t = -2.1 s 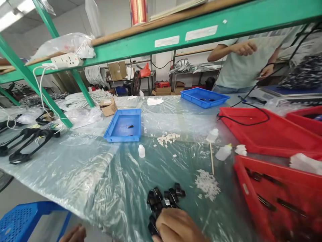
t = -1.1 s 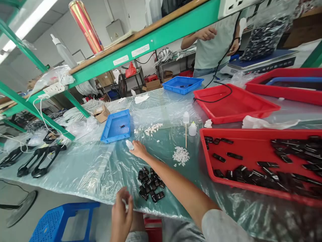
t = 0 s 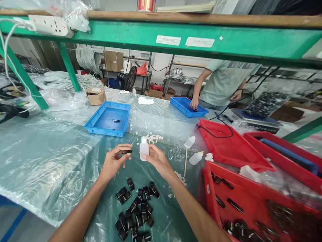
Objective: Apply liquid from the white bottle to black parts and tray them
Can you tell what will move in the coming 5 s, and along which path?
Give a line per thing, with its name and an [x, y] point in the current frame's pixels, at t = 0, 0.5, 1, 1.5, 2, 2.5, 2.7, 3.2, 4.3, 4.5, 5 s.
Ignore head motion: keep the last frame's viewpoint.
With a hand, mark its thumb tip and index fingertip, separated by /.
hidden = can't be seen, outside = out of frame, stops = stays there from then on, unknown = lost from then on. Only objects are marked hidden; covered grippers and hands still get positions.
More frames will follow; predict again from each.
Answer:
small white squeeze bottle: [144, 149] [141, 151] [141, 151] [141, 154] [142, 154] [144, 155] [145, 155] [144, 157] [143, 150] [140, 152] [139, 154]
black plastic part: [126, 152] [125, 150] [122, 150] [122, 150] [124, 151] [126, 154] [127, 154] [126, 155] [118, 148] [118, 148] [121, 150]
left hand: [132, 152]/[132, 150] [129, 152]/[131, 142] [127, 151]/[130, 145] [125, 150]/[128, 147] [125, 152]/[130, 149] [126, 155]/[132, 152] [127, 155]/[133, 152] [127, 157]/[133, 154] [122, 149]/[121, 148] [120, 149]/[122, 147] [121, 152]/[125, 149]
right hand: [141, 156]/[142, 149] [139, 159]/[138, 150] [140, 158]/[140, 147] [142, 160]/[138, 152] [142, 159]/[137, 151] [146, 159]/[137, 152] [147, 159]/[137, 152] [145, 162]/[134, 154] [144, 154]/[140, 146] [141, 156]/[136, 147] [140, 158]/[134, 148]

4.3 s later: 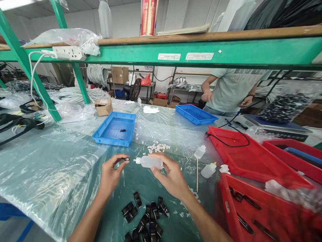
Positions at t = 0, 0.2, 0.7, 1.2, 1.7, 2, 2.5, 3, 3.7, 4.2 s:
small white squeeze bottle: [150, 162] [147, 164] [146, 166] [145, 166] [145, 167] stops
black plastic part: [124, 159] [125, 159] [128, 161] [128, 162] [129, 162] [129, 163] [129, 163] [129, 163] [129, 161] [132, 164]
left hand: [128, 160]/[128, 159] [126, 160]/[128, 158] [128, 163]/[132, 160] [128, 163]/[132, 161] [129, 164]/[133, 161] [130, 164]/[133, 162] [130, 164]/[133, 162] [129, 164]/[133, 162] [129, 163]/[132, 160] [133, 166]/[136, 164]
right hand: [152, 166]/[146, 157] [148, 168]/[142, 158] [147, 170]/[141, 160] [147, 170]/[141, 161] [148, 170]/[141, 163] [148, 171]/[140, 163] [148, 172]/[139, 161] [149, 170]/[142, 162] [152, 173]/[150, 160] [158, 165]/[158, 167]

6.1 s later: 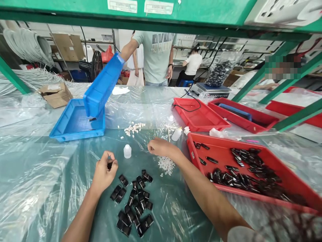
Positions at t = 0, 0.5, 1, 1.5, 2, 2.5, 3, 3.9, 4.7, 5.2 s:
black plastic part: [110, 164] [113, 163] [113, 163] [115, 165] [117, 166] [113, 165] [102, 130] [108, 127] [111, 128] hidden
left hand: [117, 160]/[113, 161] [120, 159]/[116, 159] [120, 159]/[116, 159] [121, 161]/[118, 160] [123, 161]/[122, 163] [119, 161]/[121, 165] [106, 130]/[108, 129] [110, 130]/[111, 125] [111, 132]/[111, 126] unknown
right hand: [144, 149]/[147, 147] [151, 153]/[152, 151] [148, 150]/[149, 146] [139, 158]/[136, 160] [125, 163]/[123, 164] [114, 152]/[120, 159] [107, 122]/[111, 126] [110, 118]/[114, 128] [109, 120]/[114, 127] [105, 122]/[113, 125]

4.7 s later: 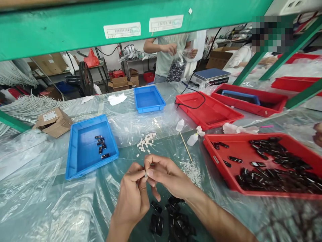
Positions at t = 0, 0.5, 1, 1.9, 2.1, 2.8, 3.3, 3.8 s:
small white squeeze bottle: [150, 171] [150, 171] [150, 171] [150, 171] [150, 171] [150, 171] [150, 171] [149, 160]
black plastic part: [143, 175] hidden hidden [98, 156] hidden hidden hidden hidden
black plastic part: [156, 206] [156, 206] [156, 206] [156, 206] [156, 206] [153, 202] [140, 164] [127, 163]
right hand: [145, 174]/[148, 175] [143, 180]/[146, 172] [168, 166]/[151, 163] [217, 209]/[212, 207] [215, 205]/[210, 206] [151, 204]/[151, 204] [156, 172]/[155, 164] [146, 170]/[147, 162]

